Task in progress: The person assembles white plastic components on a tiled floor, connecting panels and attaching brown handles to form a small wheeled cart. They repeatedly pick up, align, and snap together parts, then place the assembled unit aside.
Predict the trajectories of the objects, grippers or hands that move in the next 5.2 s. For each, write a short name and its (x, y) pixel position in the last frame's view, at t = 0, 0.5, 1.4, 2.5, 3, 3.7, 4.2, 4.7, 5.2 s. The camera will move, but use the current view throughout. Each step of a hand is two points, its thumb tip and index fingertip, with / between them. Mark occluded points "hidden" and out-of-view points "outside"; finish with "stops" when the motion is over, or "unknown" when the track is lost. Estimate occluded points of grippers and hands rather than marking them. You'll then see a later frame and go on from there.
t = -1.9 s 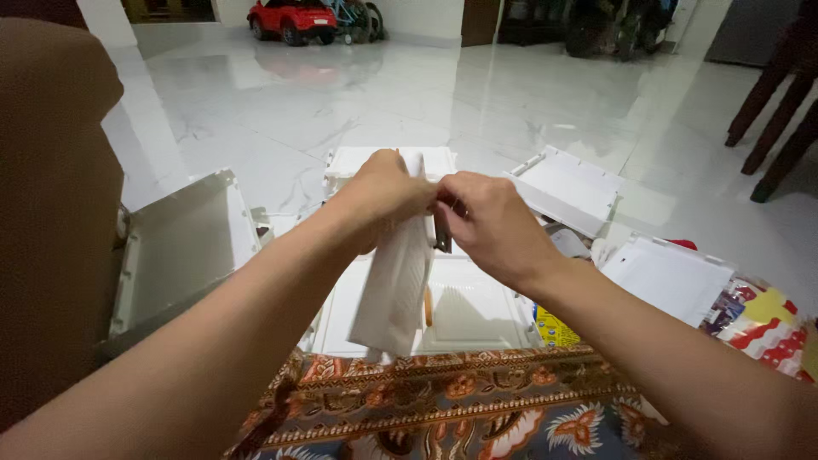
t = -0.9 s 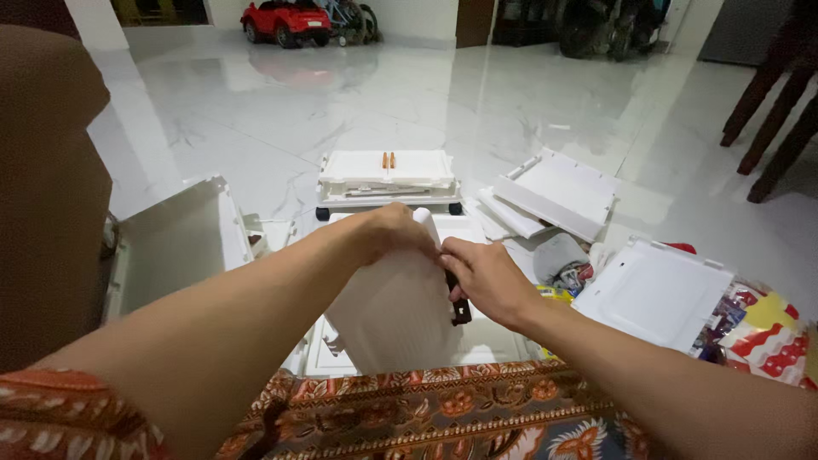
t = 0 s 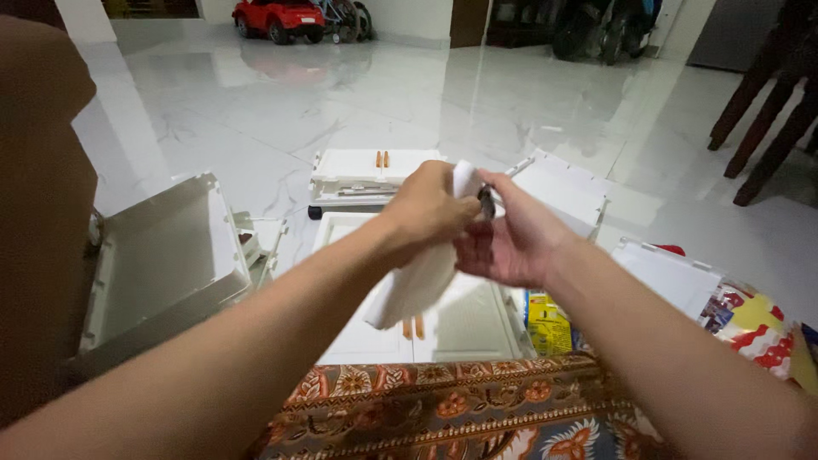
white plastic door panel: (419, 268) (451, 267) (429, 208) (491, 276) (464, 228) (488, 276) (545, 287) (528, 289) (501, 292)
brown plastic handle: (487, 202) (481, 175) (451, 193) (475, 211) (435, 209) (551, 219) (655, 271) (699, 292) (751, 316)
left hand: (474, 205)/(472, 202) (441, 176)/(448, 194) (437, 141)/(444, 150) (444, 166)/(440, 188) (398, 136)/(414, 152) (423, 227)/(433, 239) (464, 258)/(479, 272) (454, 278)/(468, 289) (428, 284)/(437, 299)
right hand: (474, 173)/(465, 218) (465, 170)/(461, 192) (434, 241)/(438, 275) (481, 137)/(472, 161) (425, 199)/(428, 224) (544, 218)/(530, 220) (644, 277)/(642, 287) (732, 326)/(736, 339) (681, 319)/(738, 343)

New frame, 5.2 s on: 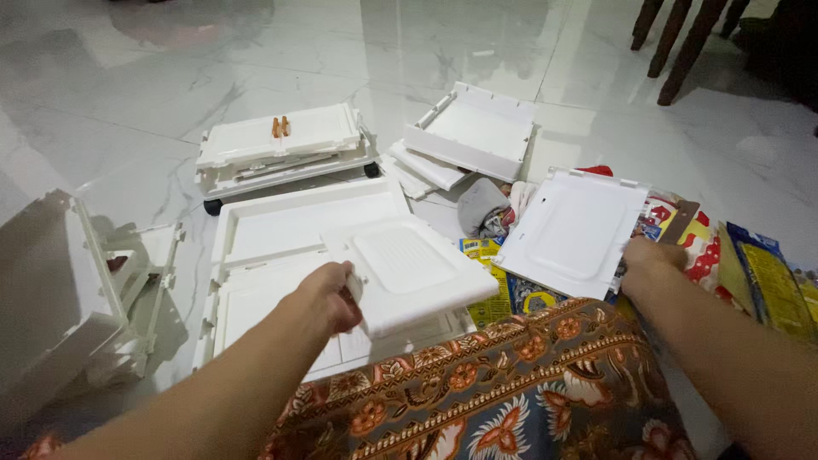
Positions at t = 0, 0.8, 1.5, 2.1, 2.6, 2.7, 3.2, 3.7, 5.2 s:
white plastic door panel: (409, 268) (389, 296) (331, 368) stops
white plastic door panel: (575, 233) (574, 226) (425, 174) (298, 271) (286, 228) (290, 229) (272, 259) (285, 237) (318, 228)
brown plastic handle: hidden hidden hidden (339, 175) (358, 179) (367, 183) (387, 197) (315, 124) (302, 128)
left hand: (347, 264)/(361, 278) (335, 285)/(345, 299) (308, 222)/(328, 243) (220, 217)/(273, 228) (198, 152)/(220, 174) (207, 146)/(230, 172) (227, 162)/(246, 190) (59, 104)/(294, 199) (278, 161)/(319, 178)
right hand: (616, 241)/(669, 253) (594, 247)/(607, 249) (499, 208)/(495, 200) (368, 257)/(342, 297) (317, 154)/(370, 113) (316, 175)/(366, 125) (371, 157)/(378, 157) (330, 127)/(314, 114) (289, 167)/(328, 204)

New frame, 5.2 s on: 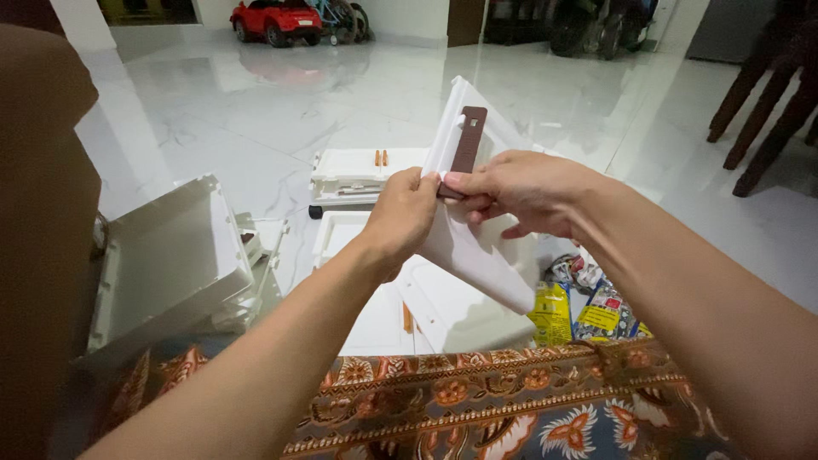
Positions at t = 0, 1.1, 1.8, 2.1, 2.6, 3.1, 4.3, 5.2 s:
white plastic door panel: (479, 217) (480, 232) (493, 249) (486, 227) (435, 186) (532, 248) (569, 254) (562, 232)
brown plastic handle: (463, 151) (475, 171) (458, 170) (443, 158) (450, 188) (574, 193) (715, 286) (703, 293)
left hand: (434, 173)/(453, 191) (459, 127)/(456, 153) (439, 154)/(440, 174) (420, 135)/(431, 156) (414, 146)/(415, 156) (485, 206)/(488, 216) (561, 239)/(547, 249) (510, 203)/(531, 222)
right hand: (445, 177)/(467, 208) (469, 121)/(461, 147) (447, 101)/(442, 140) (431, 131)/(429, 149) (438, 175)/(438, 191) (566, 180)/(563, 185) (721, 291)/(720, 293) (648, 233)/(632, 251)

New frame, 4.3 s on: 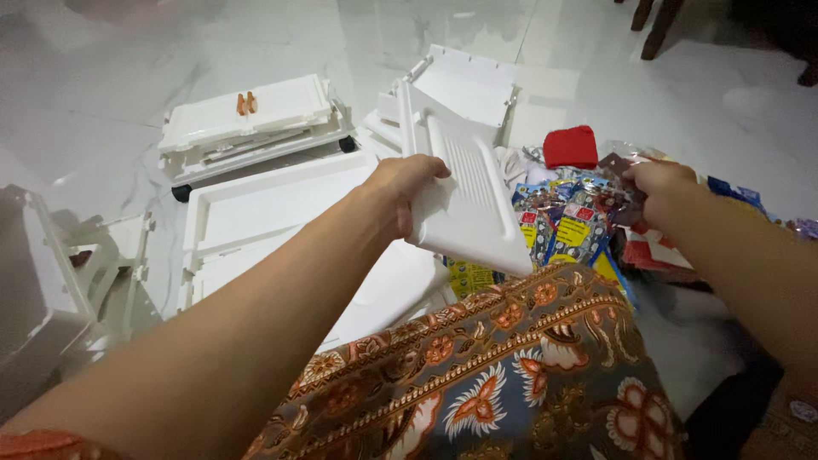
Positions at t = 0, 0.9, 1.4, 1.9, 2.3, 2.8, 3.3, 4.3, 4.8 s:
white plastic door panel: (460, 185) (439, 166) (294, 217) (271, 270) (124, 279) outside (139, 205) (228, 286) (246, 302)
brown plastic handle: (622, 176) (602, 198) (581, 220) (581, 220) (581, 220) (581, 220) hidden hidden hidden
left hand: (445, 171)/(438, 184) (367, 144)/(405, 160) (222, 230)/(269, 242) (217, 292)/(248, 296) (89, 298)/(128, 300) (96, 211)/(127, 221) outside/(68, 269) (160, 349)/(174, 336) (176, 364)/(197, 336)
right hand: (629, 179)/(628, 181) (541, 140)/(531, 163) (366, 211)/(359, 208) (331, 270)/(338, 273) (325, 273)/(341, 280) (92, 198)/(129, 207) (257, 130)/(272, 138) (260, 267)/(268, 250) (272, 286)/(280, 260)

